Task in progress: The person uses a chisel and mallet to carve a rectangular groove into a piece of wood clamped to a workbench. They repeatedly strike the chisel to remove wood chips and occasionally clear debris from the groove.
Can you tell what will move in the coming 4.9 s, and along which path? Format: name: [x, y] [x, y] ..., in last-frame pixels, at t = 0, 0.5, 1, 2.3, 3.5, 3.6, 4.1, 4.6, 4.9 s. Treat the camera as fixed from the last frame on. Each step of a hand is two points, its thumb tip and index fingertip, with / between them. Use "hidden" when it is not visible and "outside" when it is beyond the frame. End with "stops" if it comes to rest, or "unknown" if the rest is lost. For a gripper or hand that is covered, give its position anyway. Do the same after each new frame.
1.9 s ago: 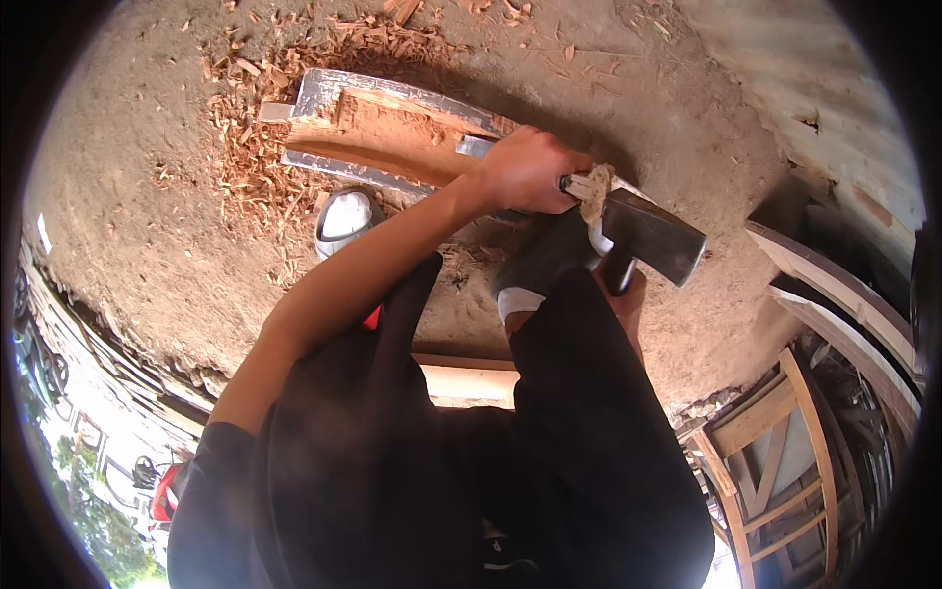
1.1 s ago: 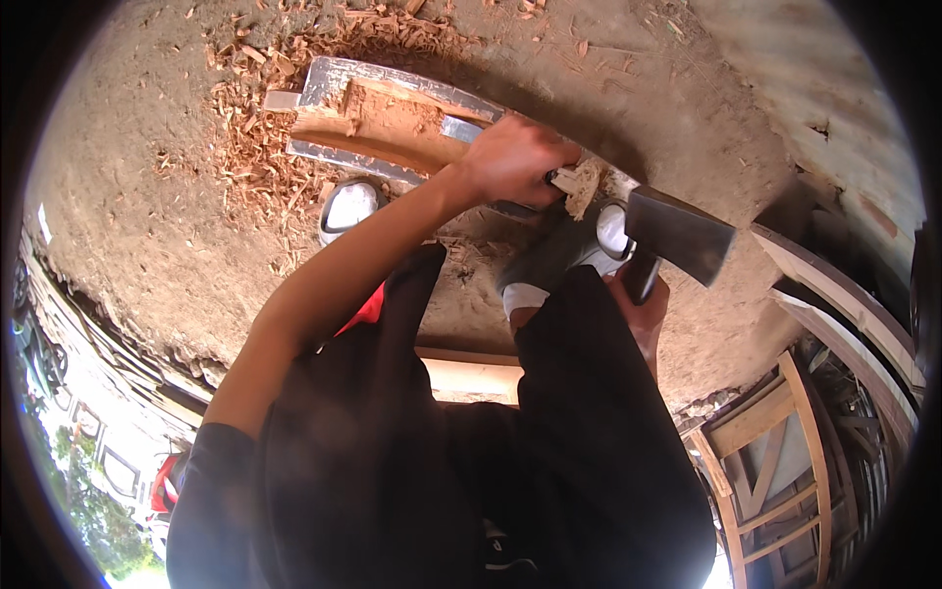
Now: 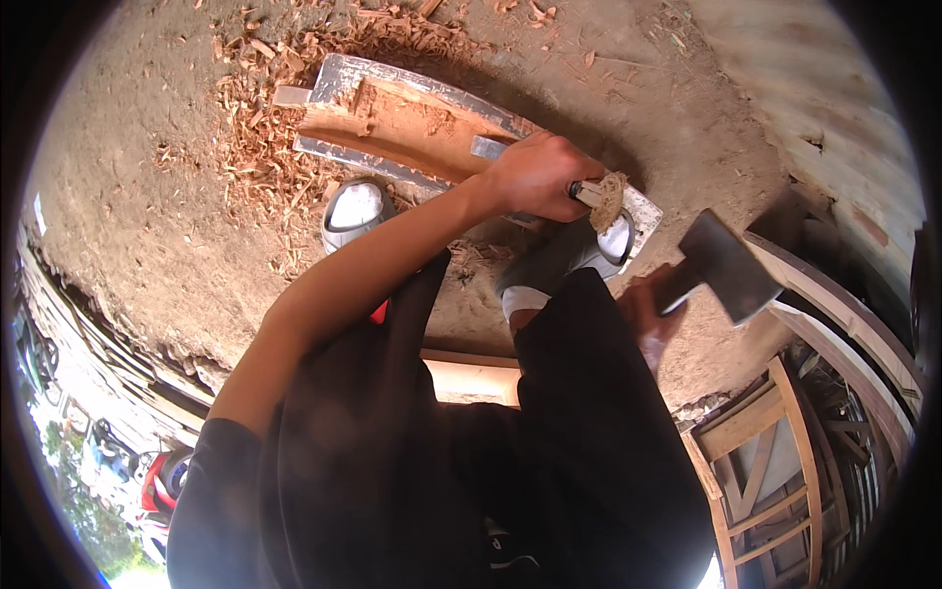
chisel with frayed wooden handle: [575, 188] [572, 189] [575, 189] [568, 242] [558, 225] [557, 227] [562, 225] [565, 224] [570, 224]
steel hatchet with dark handle: [718, 269] [648, 246] [727, 279] [718, 277] [687, 258] [735, 300] [751, 351] [738, 276] [648, 278]
left hand: [575, 203]/[586, 184] [577, 203]/[594, 181] [579, 202]/[596, 179] [559, 256]/[584, 240] [581, 247]/[578, 223] [579, 250]/[576, 225] [585, 249]/[582, 225] stops
right hand: [629, 281]/[643, 275] [596, 266]/[609, 272] [682, 289]/[651, 281] [658, 282]/[663, 280] [652, 272]/[646, 260] [690, 314]/[690, 282] [664, 305]/[673, 283] [685, 305]/[688, 282] [630, 299]/[649, 287]

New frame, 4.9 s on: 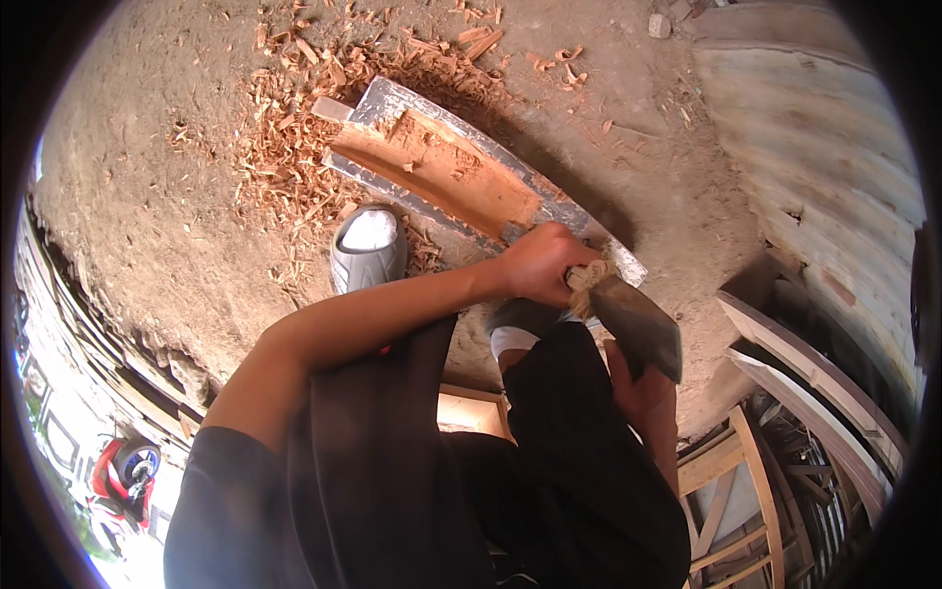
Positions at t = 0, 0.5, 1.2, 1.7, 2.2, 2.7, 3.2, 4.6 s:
chisel with frayed wooden handle: [571, 275] [575, 277] [584, 281] [584, 277] [584, 273] [582, 267] [572, 271] [484, 189]
steel hatchet with dark handle: [636, 330] [722, 369] [647, 325] [646, 321] [685, 323] [653, 313] [679, 312] [640, 292]
left hand: [577, 295]/[584, 279] [577, 293]/[589, 278] [576, 289]/[587, 274] [578, 290]/[587, 271] [583, 289]/[583, 270] [587, 281]/[586, 262] [566, 281]/[574, 261] [533, 181]/[510, 198]
right hand: [620, 347]/[635, 338] [668, 362]/[658, 350] [624, 344]/[632, 343] [627, 333]/[636, 320] [658, 344]/[649, 346] [630, 335]/[620, 340] [659, 325]/[636, 327] [622, 322]/[605, 329]

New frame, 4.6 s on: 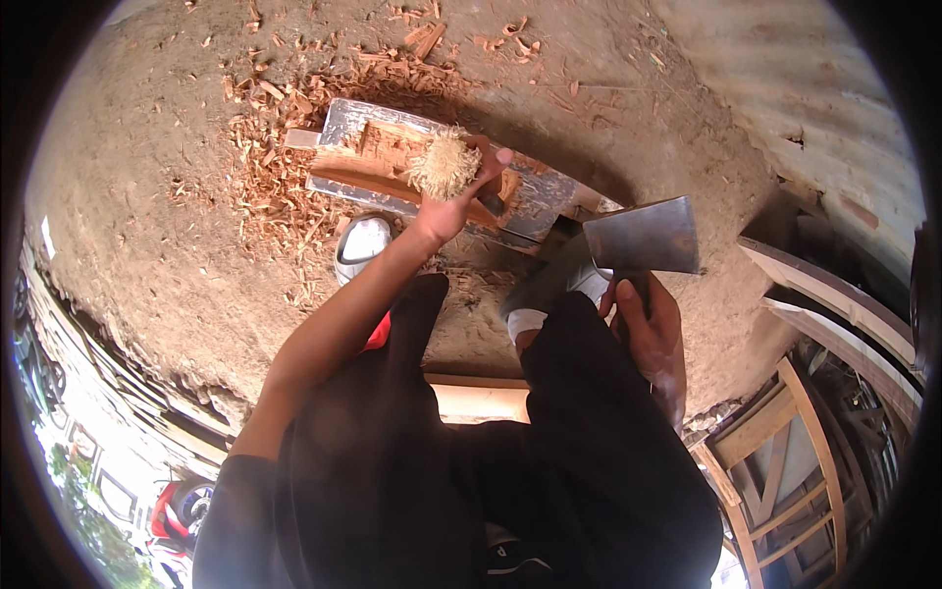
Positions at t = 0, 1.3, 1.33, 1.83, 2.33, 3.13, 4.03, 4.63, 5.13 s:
chisel with frayed wooden handle: [458, 172] [547, 229] [550, 224] [540, 224] [569, 220] [559, 229] [576, 221] [593, 223] [579, 218]
steel hatchet with dark handle: [639, 246] [629, 274] [623, 267] [611, 238] [635, 250] [660, 265] [685, 279] [668, 241] [679, 247]
left hand: [504, 154]/[487, 176] [570, 262]/[576, 219] [567, 258]/[572, 214] [570, 244]/[570, 216] [586, 239]/[593, 203] [587, 242]/[582, 220] [593, 238]/[599, 204] [588, 231]/[596, 207] [604, 232]/[596, 206]
right hand: [624, 280]/[610, 291] [614, 315]/[625, 295] [611, 308]/[620, 288] [605, 295]/[613, 277] [612, 294]/[623, 278] [643, 314]/[652, 305] [635, 290]/[645, 282] [643, 289]/[647, 291] [658, 298]/[662, 305]

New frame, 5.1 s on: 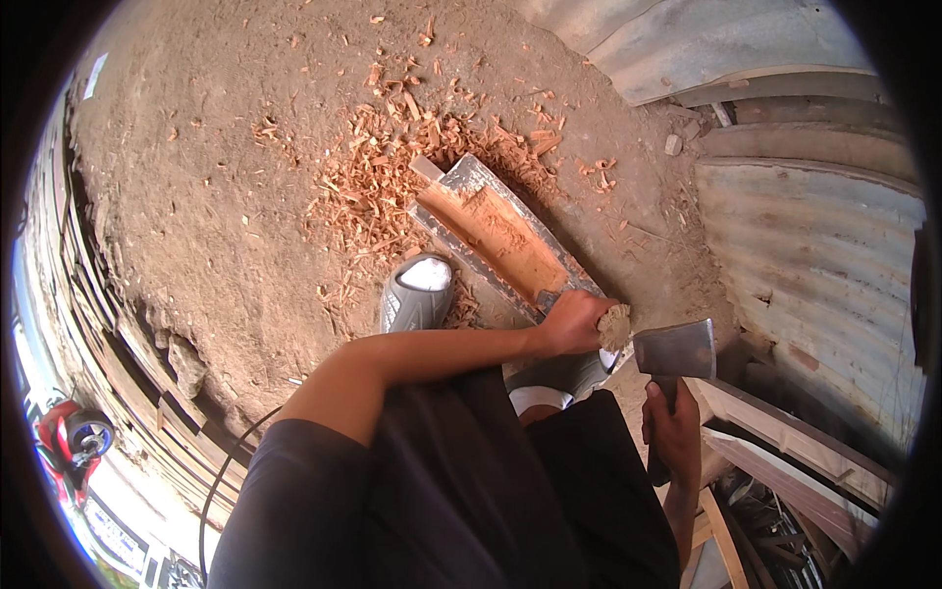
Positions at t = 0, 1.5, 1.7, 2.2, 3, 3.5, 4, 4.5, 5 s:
chisel with frayed wooden handle: [601, 322] [603, 319] [601, 317] [604, 327] [583, 335] [585, 329] [579, 317] [589, 323] [593, 325]
steel hatchet with dark handle: [673, 355] [656, 330] [703, 341] [661, 346] [635, 351] [706, 357] [659, 350] [640, 356] [689, 362]
left hand: [616, 337]/[615, 318] [616, 328]/[621, 307] [611, 326]/[618, 305] [599, 333]/[617, 312] [592, 350]/[602, 336] [604, 343]/[609, 322] [600, 339]/[598, 322] [604, 336]/[609, 318] [602, 334]/[606, 321]
right hand: [652, 385]/[651, 392] [645, 362]/[645, 373] [668, 363]/[662, 370] [646, 371]/[641, 377] [625, 382]/[619, 388] [686, 386]/[673, 390] [637, 380]/[639, 381] [628, 377]/[631, 378] [650, 376]/[642, 383]

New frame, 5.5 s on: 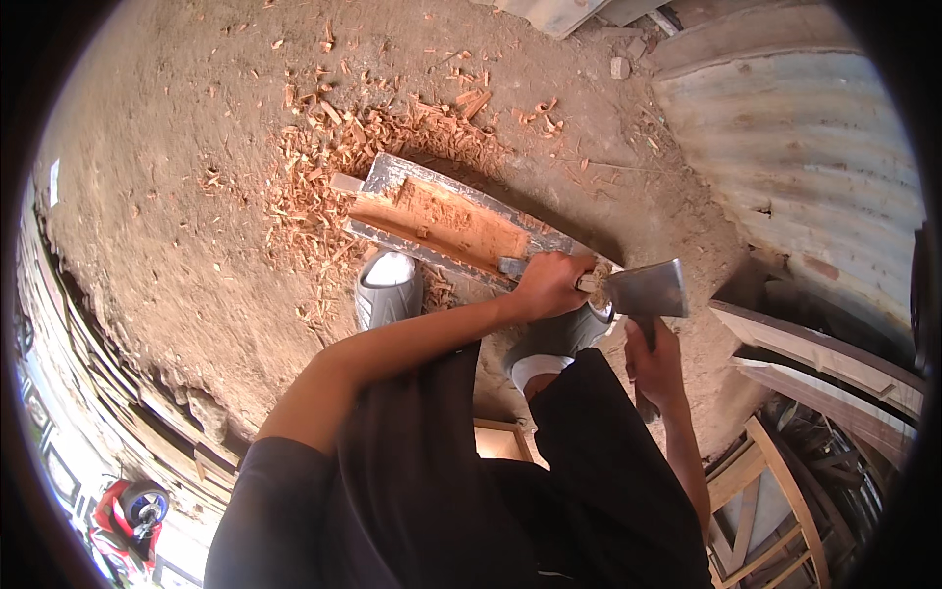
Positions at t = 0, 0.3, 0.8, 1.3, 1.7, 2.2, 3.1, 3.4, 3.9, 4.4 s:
chisel with frayed wooden handle: [580, 281] [580, 279] [575, 284] [563, 295] [556, 303] [569, 311] [492, 220] [476, 220] [535, 291] [539, 302]
steel hatchet with dark handle: [646, 294] [646, 294] [654, 301] [645, 313] [634, 315] [650, 312] [663, 306] [639, 300] [668, 324] [641, 358]
left hand: [587, 290]/[588, 275] [588, 291]/[588, 276] [582, 294]/[583, 277] [569, 301]/[571, 287] [558, 309]/[563, 296] [565, 319]/[583, 302] [517, 224]/[517, 223] [501, 207]/[494, 220] [567, 292]/[546, 288] [574, 303]/[550, 296]
right hand: [633, 322]/[632, 328] [630, 321]/[628, 328] [627, 315]/[622, 324] [625, 330]/[615, 336] [617, 336]/[609, 344] [634, 333]/[621, 339] [637, 330]/[624, 330] [618, 332]/[611, 333] [648, 371]/[653, 346] [627, 399]/[636, 366]

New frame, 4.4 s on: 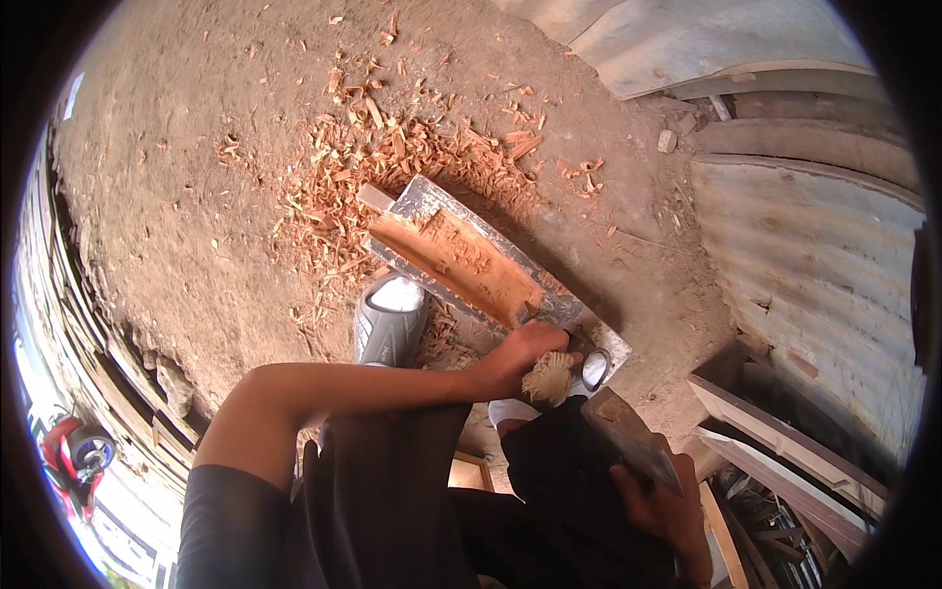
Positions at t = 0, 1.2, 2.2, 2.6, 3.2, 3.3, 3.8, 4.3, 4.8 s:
chisel with frayed wooden handle: [543, 364] [559, 356] [561, 360] [561, 353] [569, 351] [565, 351] stops
steel hatchet with dark handle: [631, 439] [606, 405] [678, 410] [640, 401] [619, 397] [633, 395] [671, 419] [616, 402] [634, 400]
left hand: [576, 371]/[554, 360] [563, 362]/[572, 347] [574, 376]/[571, 360] [577, 370]/[580, 352] stops
right hand: [612, 473]/[625, 445] [598, 434]/[602, 406] [642, 436]/[646, 412] [616, 431]/[621, 411] [605, 421]/[606, 406] [617, 419]/[616, 402] [618, 424]/[621, 408] [603, 422]/[606, 400] [607, 416]/[608, 395]

